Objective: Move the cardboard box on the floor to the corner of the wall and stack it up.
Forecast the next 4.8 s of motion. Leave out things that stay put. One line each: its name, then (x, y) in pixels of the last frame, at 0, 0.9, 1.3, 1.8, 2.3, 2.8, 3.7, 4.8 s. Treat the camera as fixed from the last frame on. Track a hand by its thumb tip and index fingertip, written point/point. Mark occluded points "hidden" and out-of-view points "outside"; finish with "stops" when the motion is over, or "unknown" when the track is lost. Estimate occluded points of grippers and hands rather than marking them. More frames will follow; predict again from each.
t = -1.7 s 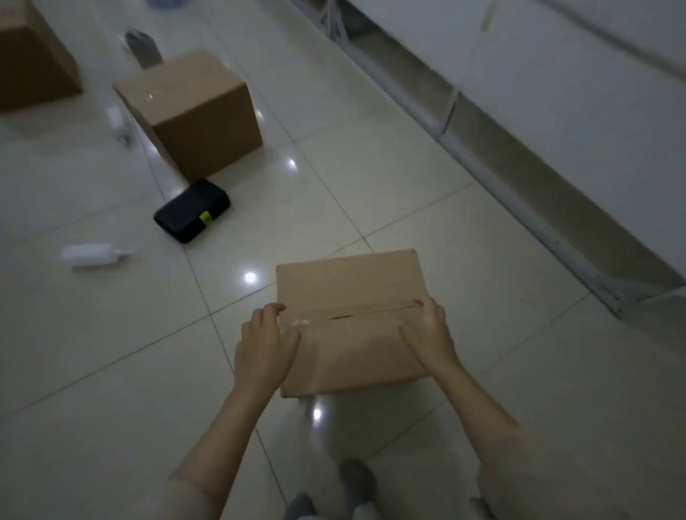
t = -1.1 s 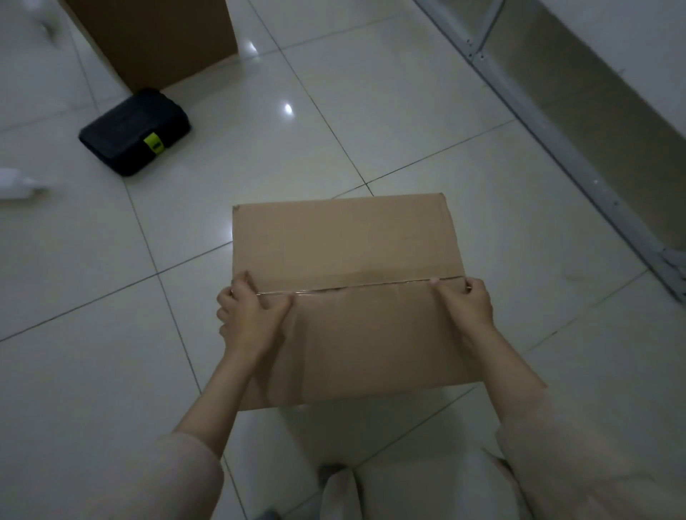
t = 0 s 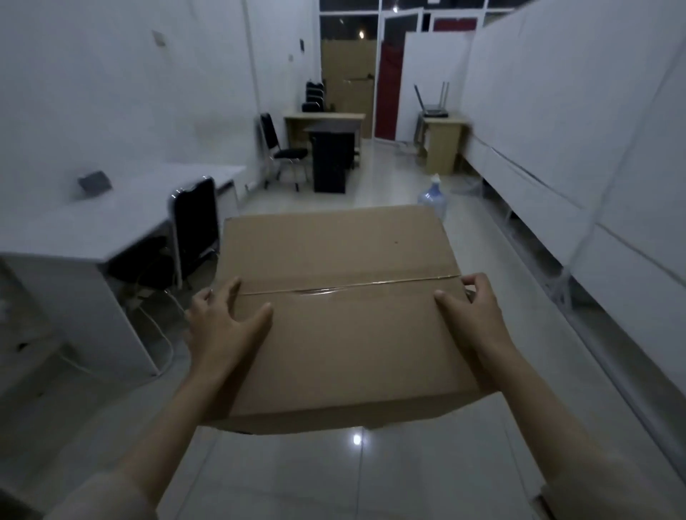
taped brown cardboard box: (345, 316) (281, 189) (281, 173) (287, 157) (289, 151) (271, 145) (257, 155) (230, 222)
left hand: (262, 297)/(232, 269) (235, 164)/(220, 153) (245, 148)/(235, 142) (255, 133)/(248, 127) (264, 131)/(257, 127) (252, 128)/(243, 124) (239, 133)/(232, 134) (217, 202)/(212, 206)
right hand: (429, 280)/(443, 276) (325, 158)/(331, 158) (316, 145)/(321, 144) (312, 133)/(315, 133) (311, 125)/(313, 126) (291, 120)/(294, 120) (269, 124)/(271, 124) (237, 189)/(236, 191)

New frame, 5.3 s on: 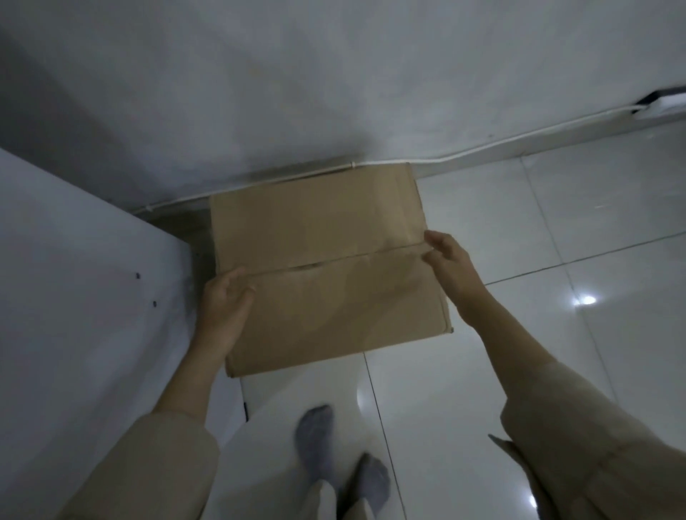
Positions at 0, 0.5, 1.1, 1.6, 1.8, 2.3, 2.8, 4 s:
taped brown cardboard box: (327, 268) (338, 279) stops
left hand: (250, 286)/(246, 268) outside unknown

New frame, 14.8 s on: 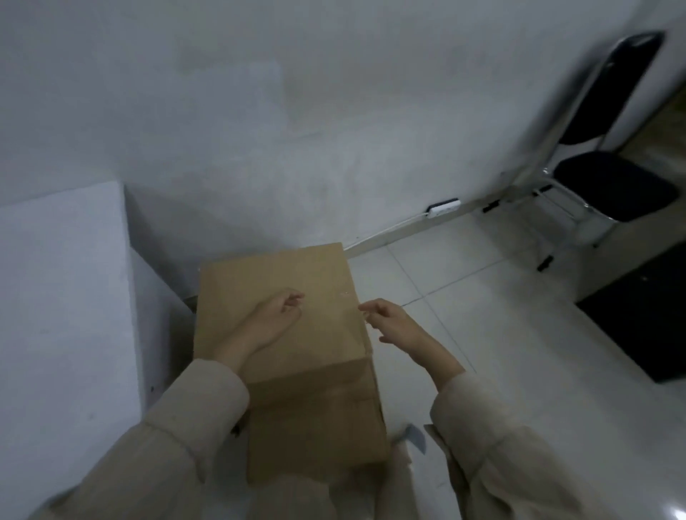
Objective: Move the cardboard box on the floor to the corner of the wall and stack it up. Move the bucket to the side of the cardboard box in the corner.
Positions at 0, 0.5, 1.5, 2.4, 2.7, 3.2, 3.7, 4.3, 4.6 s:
left hand: (299, 309)/(302, 298) (518, 398)/(532, 392) unknown
right hand: (369, 316)/(360, 310) (634, 485)/(612, 457) unknown

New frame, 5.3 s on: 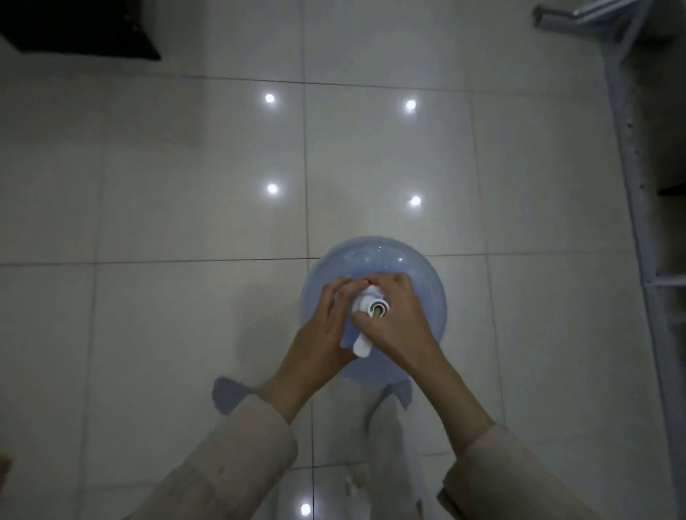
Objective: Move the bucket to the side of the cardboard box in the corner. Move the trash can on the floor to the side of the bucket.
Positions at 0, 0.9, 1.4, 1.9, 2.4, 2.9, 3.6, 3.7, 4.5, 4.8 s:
blue water jug with white tap: (373, 309) outside outside outside outside outside outside outside hidden hidden
left hand: (363, 339)/(354, 280) outside outside outside outside outside unknown
right hand: (340, 311)/(341, 283) outside outside outside outside outside unknown

